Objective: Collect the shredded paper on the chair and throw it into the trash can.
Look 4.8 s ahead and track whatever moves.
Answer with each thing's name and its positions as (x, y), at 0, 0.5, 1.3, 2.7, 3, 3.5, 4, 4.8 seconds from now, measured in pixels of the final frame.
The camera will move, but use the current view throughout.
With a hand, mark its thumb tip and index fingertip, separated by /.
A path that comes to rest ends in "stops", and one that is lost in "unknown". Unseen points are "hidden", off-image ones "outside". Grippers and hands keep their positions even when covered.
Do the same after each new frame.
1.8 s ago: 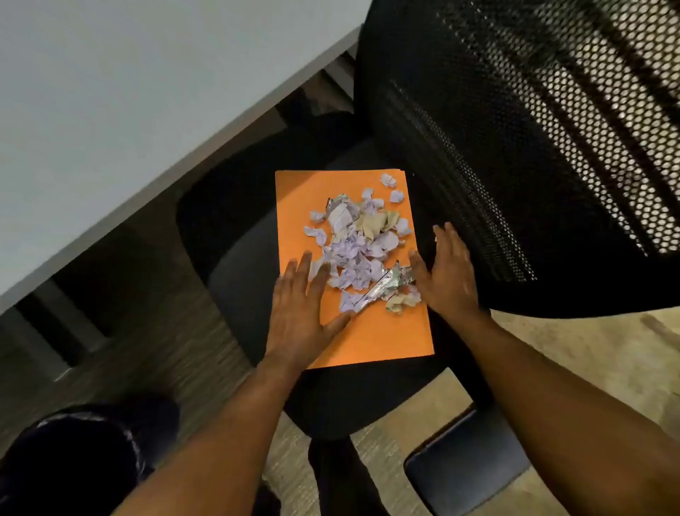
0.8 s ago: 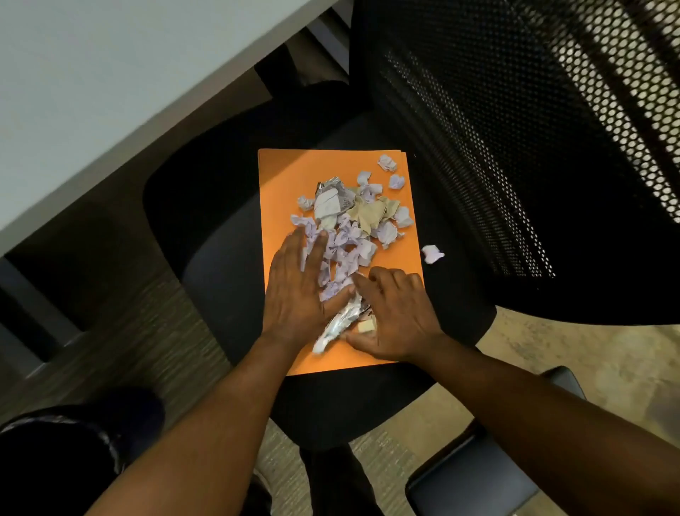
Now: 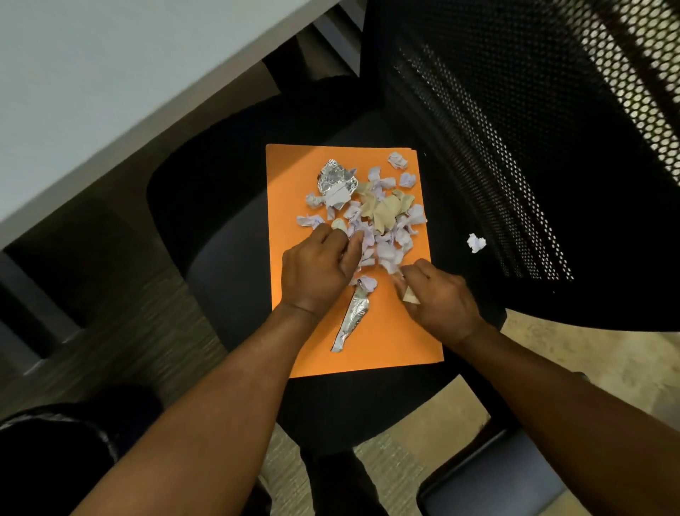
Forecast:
handful of white paper scraps: (342, 253) (263, 302) outside hidden hidden hidden hidden hidden
handful of beige and white scraps: (410, 291) (361, 284) outside hidden hidden hidden hidden hidden
left hand: (351, 227)/(338, 254) (250, 250)/(265, 300) outside outside outside (29, 485)/(36, 437) (277, 349)/(246, 303) (375, 283)/(350, 215)
right hand: (396, 277)/(403, 278) (356, 257)/(365, 265) (1, 505)/(30, 504) outside/(28, 478) outside/(23, 475) (51, 461)/(76, 400) (317, 298)/(339, 262) (454, 244)/(466, 235)

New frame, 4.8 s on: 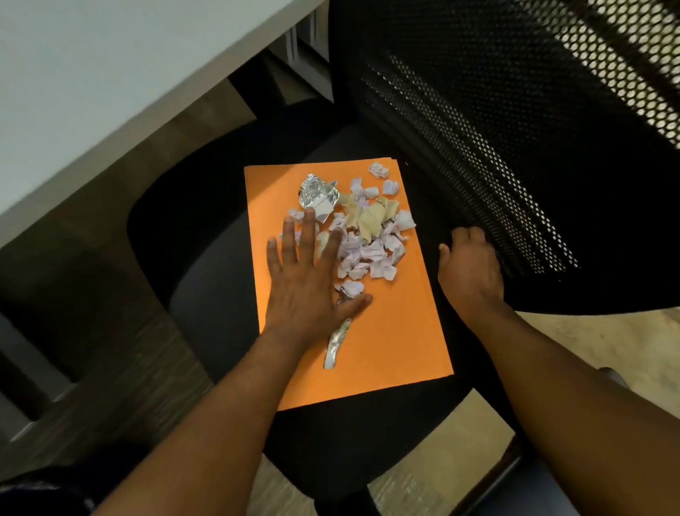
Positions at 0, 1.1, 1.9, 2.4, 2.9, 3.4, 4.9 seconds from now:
handful of paper scraps with foil strip: (342, 319) (325, 289) (171, 307) outside outside hidden hidden
handful of white and beige scraps: (375, 243) (356, 243) (301, 245) outside outside hidden hidden
left hand: (368, 293)/(334, 225) (332, 275)/(312, 279) (163, 278)/(177, 293) outside outside outside (203, 391)/(176, 348)
right hand: (447, 246)/(458, 236) (354, 243)/(369, 249) (310, 230)/(313, 251) outside outside outside (223, 298)/(242, 255)

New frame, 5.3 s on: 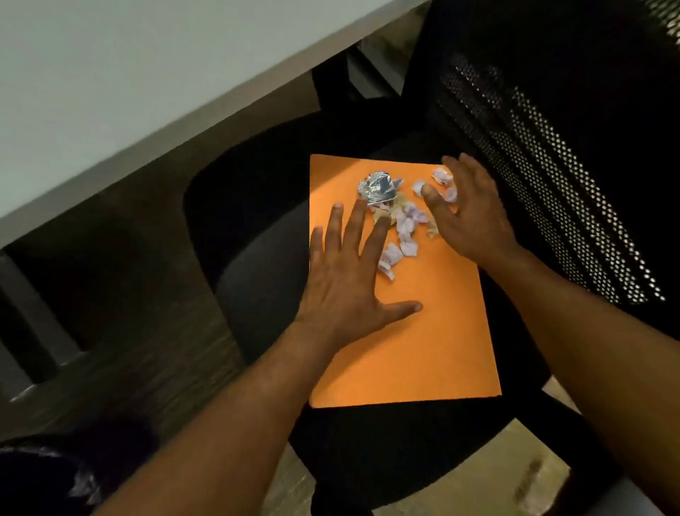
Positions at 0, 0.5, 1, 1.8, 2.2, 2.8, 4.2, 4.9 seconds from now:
handful of scraps with crumpled foil: (380, 195) (379, 216) (365, 243) (275, 270) (145, 354) outside hidden hidden
handful of small white paper scraps: (438, 189) (407, 220) (392, 242) (369, 230) (358, 237) outside hidden hidden
left hand: (417, 304)/(381, 214) (399, 253)/(383, 204) (366, 255)/(358, 245) (260, 273)/(262, 281) (131, 360)/(140, 367) outside outside outside
right hand: (428, 187)/(448, 157) (390, 226)/(399, 195) (381, 244)/(389, 242) (371, 205)/(372, 190) (352, 221)/(368, 223) outside outside outside

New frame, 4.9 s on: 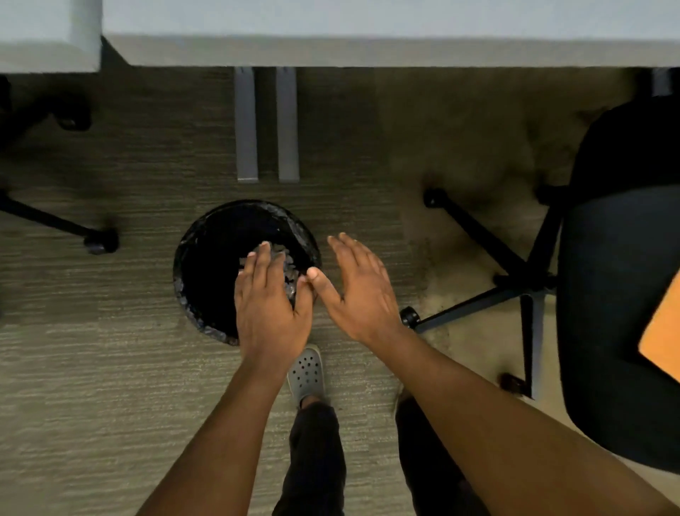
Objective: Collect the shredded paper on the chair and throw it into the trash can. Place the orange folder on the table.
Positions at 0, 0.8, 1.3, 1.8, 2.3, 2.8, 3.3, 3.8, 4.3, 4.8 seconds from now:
orange folder: (664, 332) (664, 332) (679, 296) outside outside hidden hidden hidden outside outside
left hand: (302, 276)/(278, 254) outside/(673, 241) outside outside outside unknown
right hand: (313, 269)/(332, 236) outside outside outside unknown

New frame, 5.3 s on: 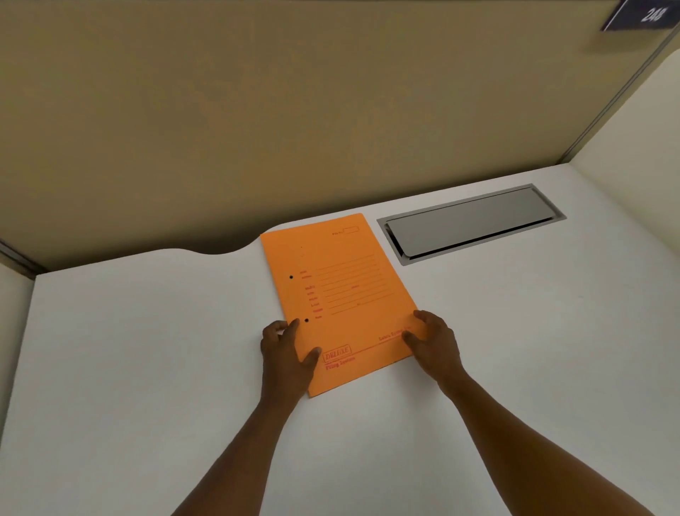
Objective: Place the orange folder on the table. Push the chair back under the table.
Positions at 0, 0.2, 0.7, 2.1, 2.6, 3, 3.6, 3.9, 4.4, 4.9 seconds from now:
left hand: (317, 349)/(293, 322) (316, 352)/(290, 325) (338, 435)/(312, 388) unknown
right hand: (401, 331)/(416, 314) (403, 336)/(420, 318) (434, 430)/(450, 384) unknown

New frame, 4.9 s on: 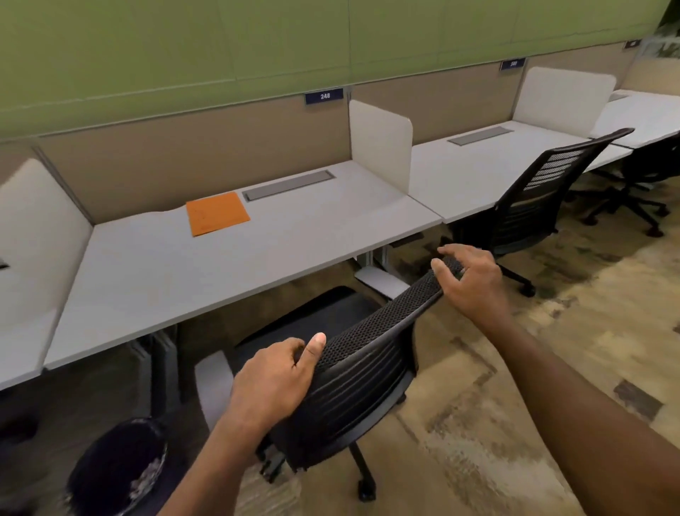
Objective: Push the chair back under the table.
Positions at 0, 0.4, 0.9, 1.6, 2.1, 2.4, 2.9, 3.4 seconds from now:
black mesh-back office chair: (340, 385) (336, 388) (337, 381) (319, 351) (299, 326) (289, 314) (280, 305) (281, 301)
left hand: (322, 333)/(312, 345) (277, 343)/(264, 359) (259, 321)/(237, 328) (247, 277)/(222, 281) (228, 248)/(210, 254) (222, 234)/(202, 242) (209, 225)/(190, 226) (206, 223)/(189, 226)
right hand: (436, 262)/(440, 254) (426, 255)/(422, 273) (417, 236)/(404, 257) (379, 211)/(376, 230) (343, 196)/(347, 209) (329, 187)/(336, 196) (314, 184)/(322, 189) (312, 184)/(322, 192)

